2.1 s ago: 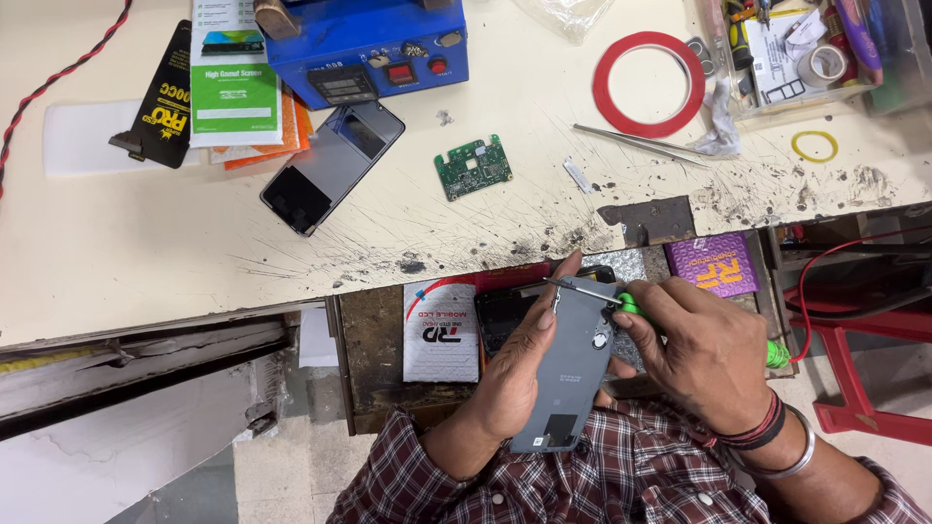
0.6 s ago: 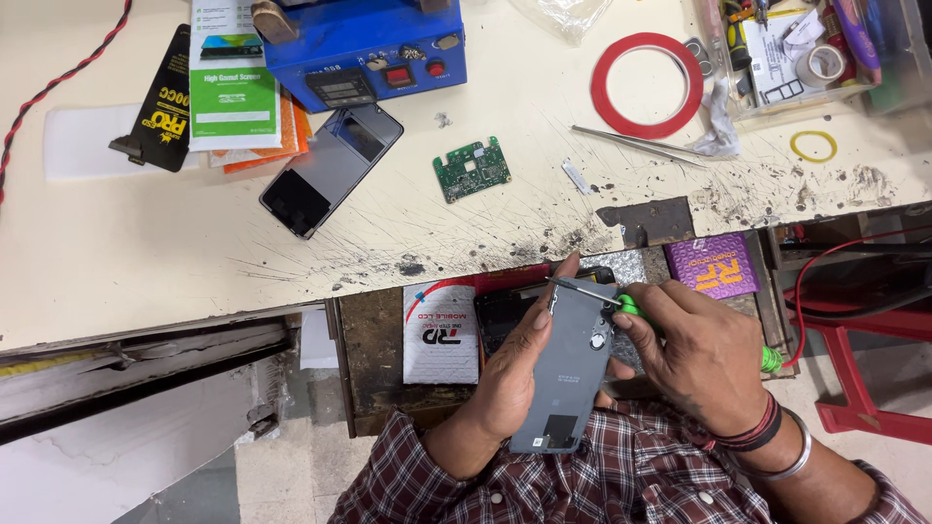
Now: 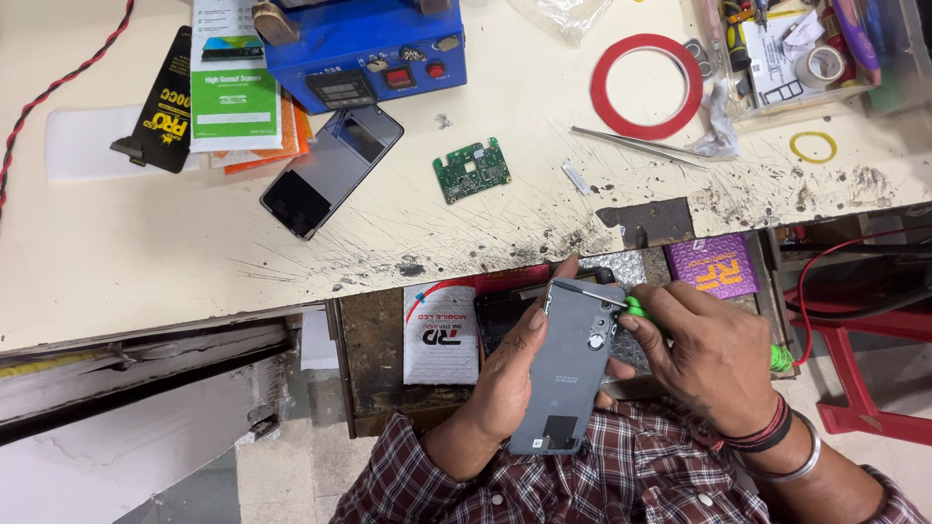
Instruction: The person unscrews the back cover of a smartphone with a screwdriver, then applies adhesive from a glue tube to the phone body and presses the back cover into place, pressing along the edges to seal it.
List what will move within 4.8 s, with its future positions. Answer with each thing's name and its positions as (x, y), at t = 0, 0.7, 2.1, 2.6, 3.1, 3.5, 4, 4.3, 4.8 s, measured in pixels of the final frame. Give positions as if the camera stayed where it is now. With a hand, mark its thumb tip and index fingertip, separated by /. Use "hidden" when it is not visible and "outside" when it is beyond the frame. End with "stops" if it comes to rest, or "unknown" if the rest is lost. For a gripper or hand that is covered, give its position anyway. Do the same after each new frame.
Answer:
gray phone back cover: (566, 368) (568, 376) (549, 333) (552, 352) (545, 355) (545, 361) (560, 366) (563, 373) (563, 374)
green-handled screwdriver tool: (633, 306) (657, 299) (642, 313) (644, 296) (635, 312) (634, 306) (645, 312) (622, 311) (628, 303)
left hand: (534, 312)/(572, 264) (552, 318)/(580, 274) (539, 307)/(546, 303) (542, 324)/(558, 314) (537, 319)/(556, 308) (540, 327)/(559, 314) (558, 340)/(546, 271) (574, 345)/(570, 306) (572, 348)/(567, 297)
right hand: (623, 317)/(637, 299) (645, 310)/(650, 279) (624, 326)/(640, 305) (625, 307)/(644, 290) (617, 323)/(627, 300) (615, 317)/(623, 295) (627, 323)/(642, 298) (606, 326)/(624, 295) (610, 314)/(630, 293)

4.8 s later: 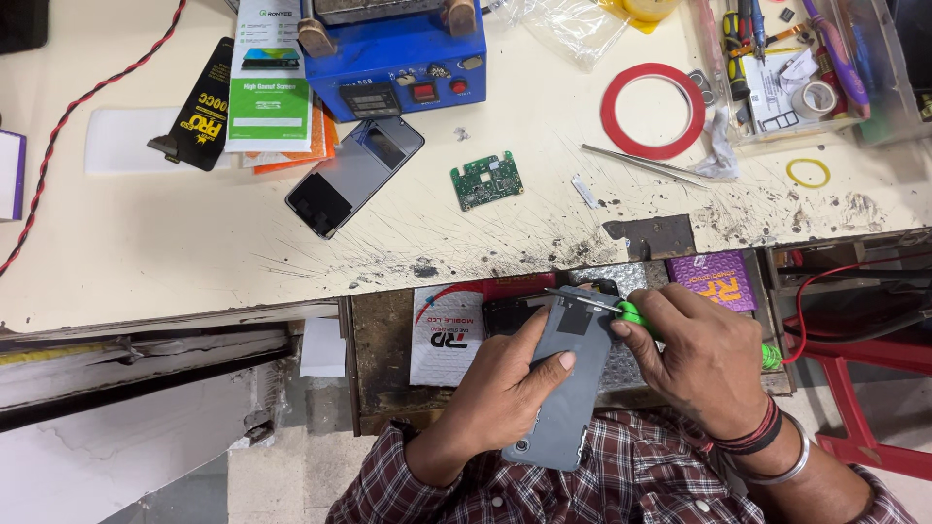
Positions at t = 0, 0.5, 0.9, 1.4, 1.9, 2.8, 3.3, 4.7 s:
gray phone back cover: (566, 380) (564, 380) (561, 377) (561, 378) (596, 309) (539, 311) (549, 328) (549, 337)
green-handled screwdriver tool: (631, 313) (645, 309) (643, 308) (652, 303) (725, 307) (633, 354) (645, 330) (643, 316)
left hand: (576, 354)/(572, 306) (568, 352)/(568, 303) (563, 349)/(567, 309) (564, 348)/(569, 312) (536, 350)/(539, 298) (537, 319)/(539, 310) (547, 336)/(550, 321) (546, 346)/(550, 331)
right hand: (613, 323)/(633, 303) (624, 319)/(648, 300) (624, 319)/(647, 302) (632, 307)/(652, 295) (677, 307)/(682, 296) (615, 363)/(635, 347) (620, 337)/(644, 326) (617, 324)/(643, 312)

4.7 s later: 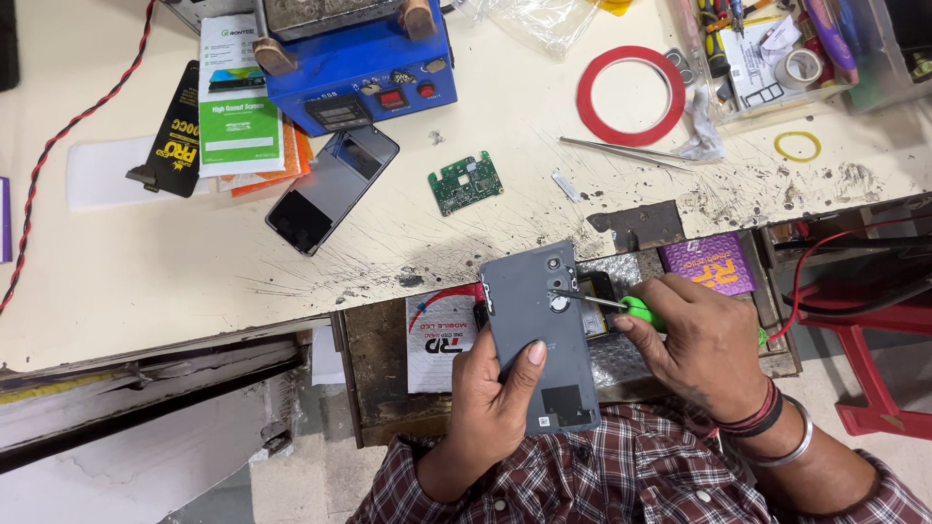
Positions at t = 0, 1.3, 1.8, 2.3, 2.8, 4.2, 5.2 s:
gray phone back cover: (542, 336) (540, 340) (540, 339) (540, 339) (540, 340) (552, 361) (556, 370)
left hand: (539, 346)/(543, 329) (540, 350)/(543, 331) (540, 350)/(543, 331) (536, 352)/(542, 332) (537, 351)/(541, 336) (543, 359)/(554, 332) (544, 366)/(563, 335)

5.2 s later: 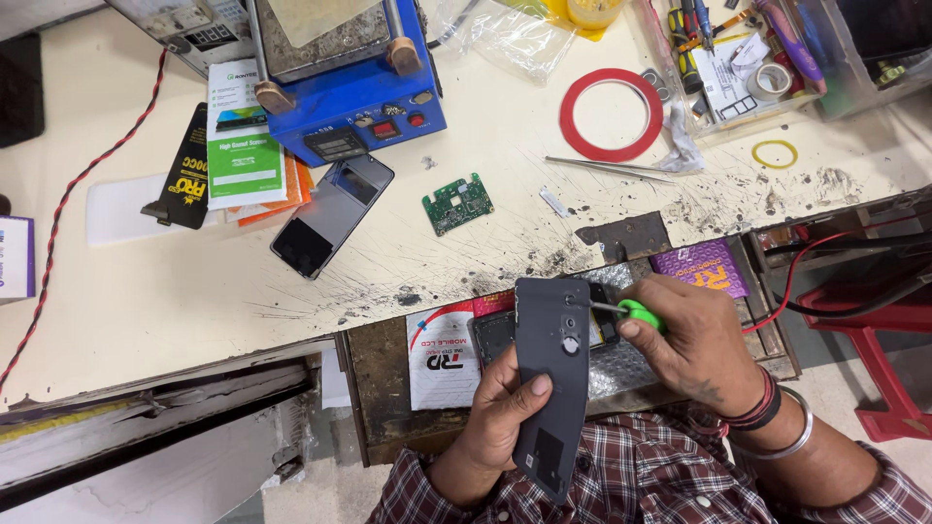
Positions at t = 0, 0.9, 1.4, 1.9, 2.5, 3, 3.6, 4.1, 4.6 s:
gray phone back cover: (555, 381) (552, 354) (566, 355) (567, 362) (566, 362) (571, 362) (576, 360) stops
green-handled screwdriver tool: (635, 311) (647, 321) (613, 335) (610, 333) (607, 328) (619, 321) stops
left hand: (543, 378)/(561, 347) (541, 365)/(551, 356) (558, 371)/(579, 322) (526, 366)/(551, 294) (520, 362)/(546, 294) (521, 364)/(560, 297) (529, 359)/(571, 301) stops
right hand: (616, 322)/(625, 305) (627, 333)/(634, 311) (596, 354)/(614, 329) (593, 346)/(617, 321) (590, 343)/(616, 323) (599, 333)/(623, 312) stops

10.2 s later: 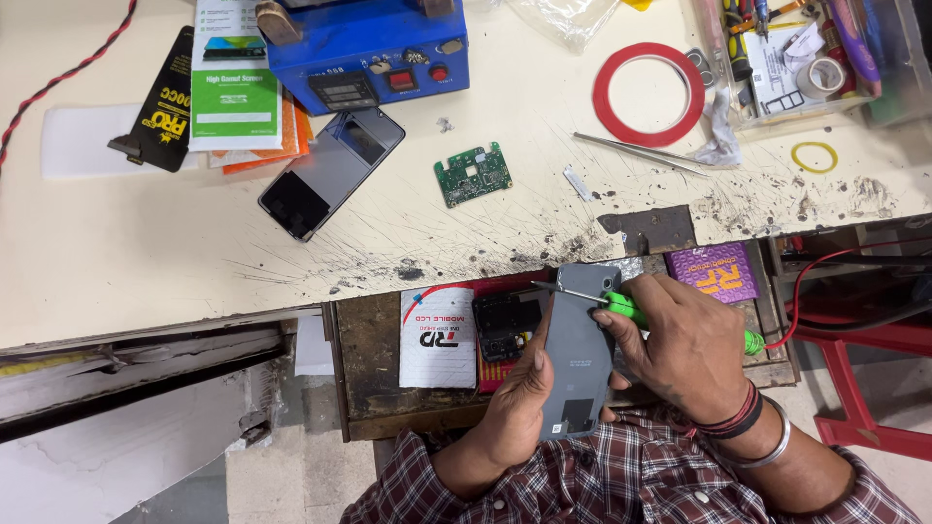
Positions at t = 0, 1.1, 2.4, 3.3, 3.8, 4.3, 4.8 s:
green-handled screwdriver tool: (620, 304) (621, 304) (621, 298) (631, 285) (631, 300) (646, 314) (647, 293)
left hand: (535, 350)/(569, 291) (533, 352)/(570, 292) (537, 351)/(566, 287) (545, 352)/(574, 291) (530, 346)/(566, 286) (512, 341)/(556, 289) (523, 348)/(569, 297)
right hand: (594, 315)/(634, 300) (596, 318)/(634, 297) (596, 308)/(630, 292) (606, 292)/(636, 281) (608, 311)/(638, 295) (622, 322)/(652, 309) (623, 300)/(654, 291)

